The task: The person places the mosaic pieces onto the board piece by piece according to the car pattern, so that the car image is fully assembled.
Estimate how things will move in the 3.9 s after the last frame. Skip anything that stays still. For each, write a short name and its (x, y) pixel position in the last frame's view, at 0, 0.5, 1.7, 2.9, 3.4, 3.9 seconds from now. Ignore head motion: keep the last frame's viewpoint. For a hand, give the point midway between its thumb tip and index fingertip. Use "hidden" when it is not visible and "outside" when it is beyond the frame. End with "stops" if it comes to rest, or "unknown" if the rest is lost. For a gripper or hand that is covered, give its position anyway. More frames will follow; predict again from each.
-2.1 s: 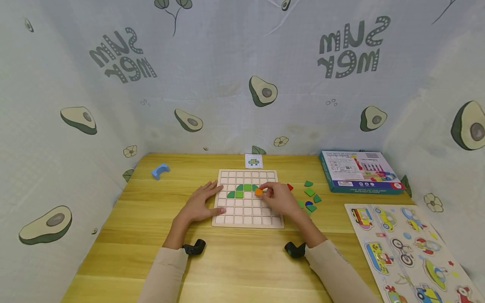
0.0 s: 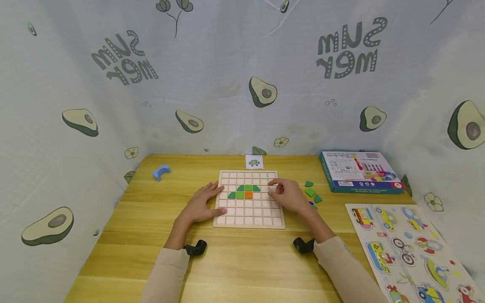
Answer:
red quarter-circle tile: (290, 187) (290, 187) (289, 191) (282, 192) (270, 192) (259, 194)
right hand: (277, 190) (295, 187) (300, 191) (291, 196) (279, 196) (267, 197)

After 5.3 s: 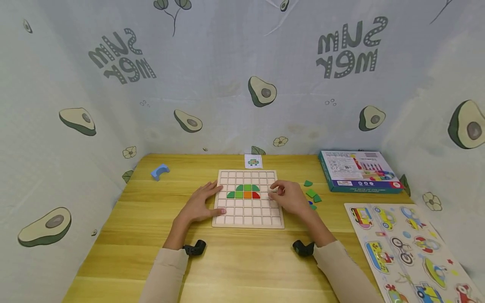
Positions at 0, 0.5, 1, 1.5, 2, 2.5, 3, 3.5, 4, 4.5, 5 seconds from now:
dark green quarter-circle tile: (308, 183) (308, 183) (308, 183) (302, 184) (298, 186) (297, 188) (295, 188) (286, 187) (276, 190) (268, 192) (264, 194)
right hand: (279, 193) (303, 188) (315, 185) (310, 186) (308, 187) (307, 189) (305, 189) (296, 190) (285, 193) (276, 195) (273, 197)

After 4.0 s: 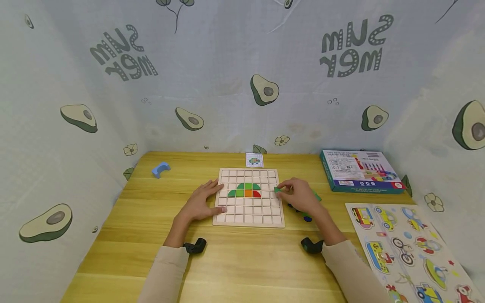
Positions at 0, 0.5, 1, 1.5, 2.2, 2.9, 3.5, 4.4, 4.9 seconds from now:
dark green quarter-circle tile: (277, 189) (269, 191) (265, 193) stops
dark green quarter-circle tile: (318, 198) (318, 198) (318, 198) (318, 198) hidden hidden (318, 198) (316, 194) (296, 189)
right hand: (287, 193) (277, 194) (274, 196) (274, 196) (297, 193) (323, 193) (328, 201) (326, 197) (306, 192)

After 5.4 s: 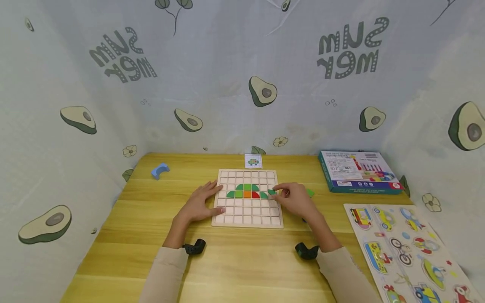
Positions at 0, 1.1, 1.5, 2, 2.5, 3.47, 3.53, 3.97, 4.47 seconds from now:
dark green quarter-circle tile: (272, 193) (237, 201) (231, 200) stops
right hand: (282, 195) (245, 203) (239, 203) (238, 203) (239, 203) (275, 196) (279, 196) (298, 195) (314, 193)

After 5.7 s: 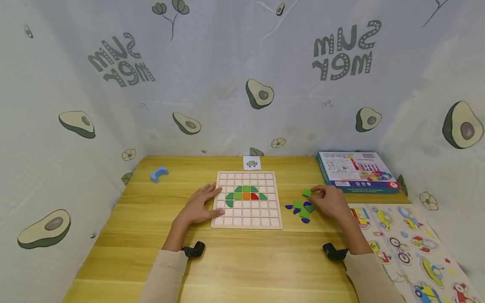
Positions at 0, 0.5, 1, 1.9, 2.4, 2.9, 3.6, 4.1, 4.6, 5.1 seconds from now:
light green square tile: (307, 193) (294, 190) (275, 194) (246, 202) (239, 203) stops
right hand: (320, 195) (306, 193) (287, 196) (257, 204) (250, 204) (248, 205) (261, 201) (284, 198) (302, 198) (306, 199)

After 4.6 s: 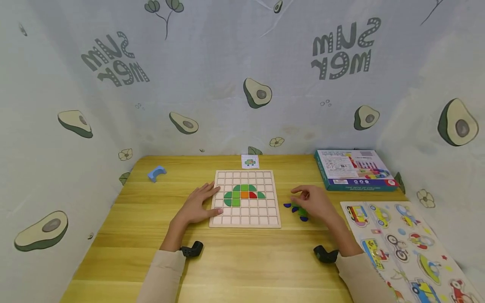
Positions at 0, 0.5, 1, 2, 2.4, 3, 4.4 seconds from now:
light green square tile: (295, 200) (294, 199) (294, 198) (288, 193) (273, 196) (254, 201) (246, 203)
right hand: (301, 197) (306, 198) (306, 200) (300, 196) (285, 198) (266, 203) (257, 204)

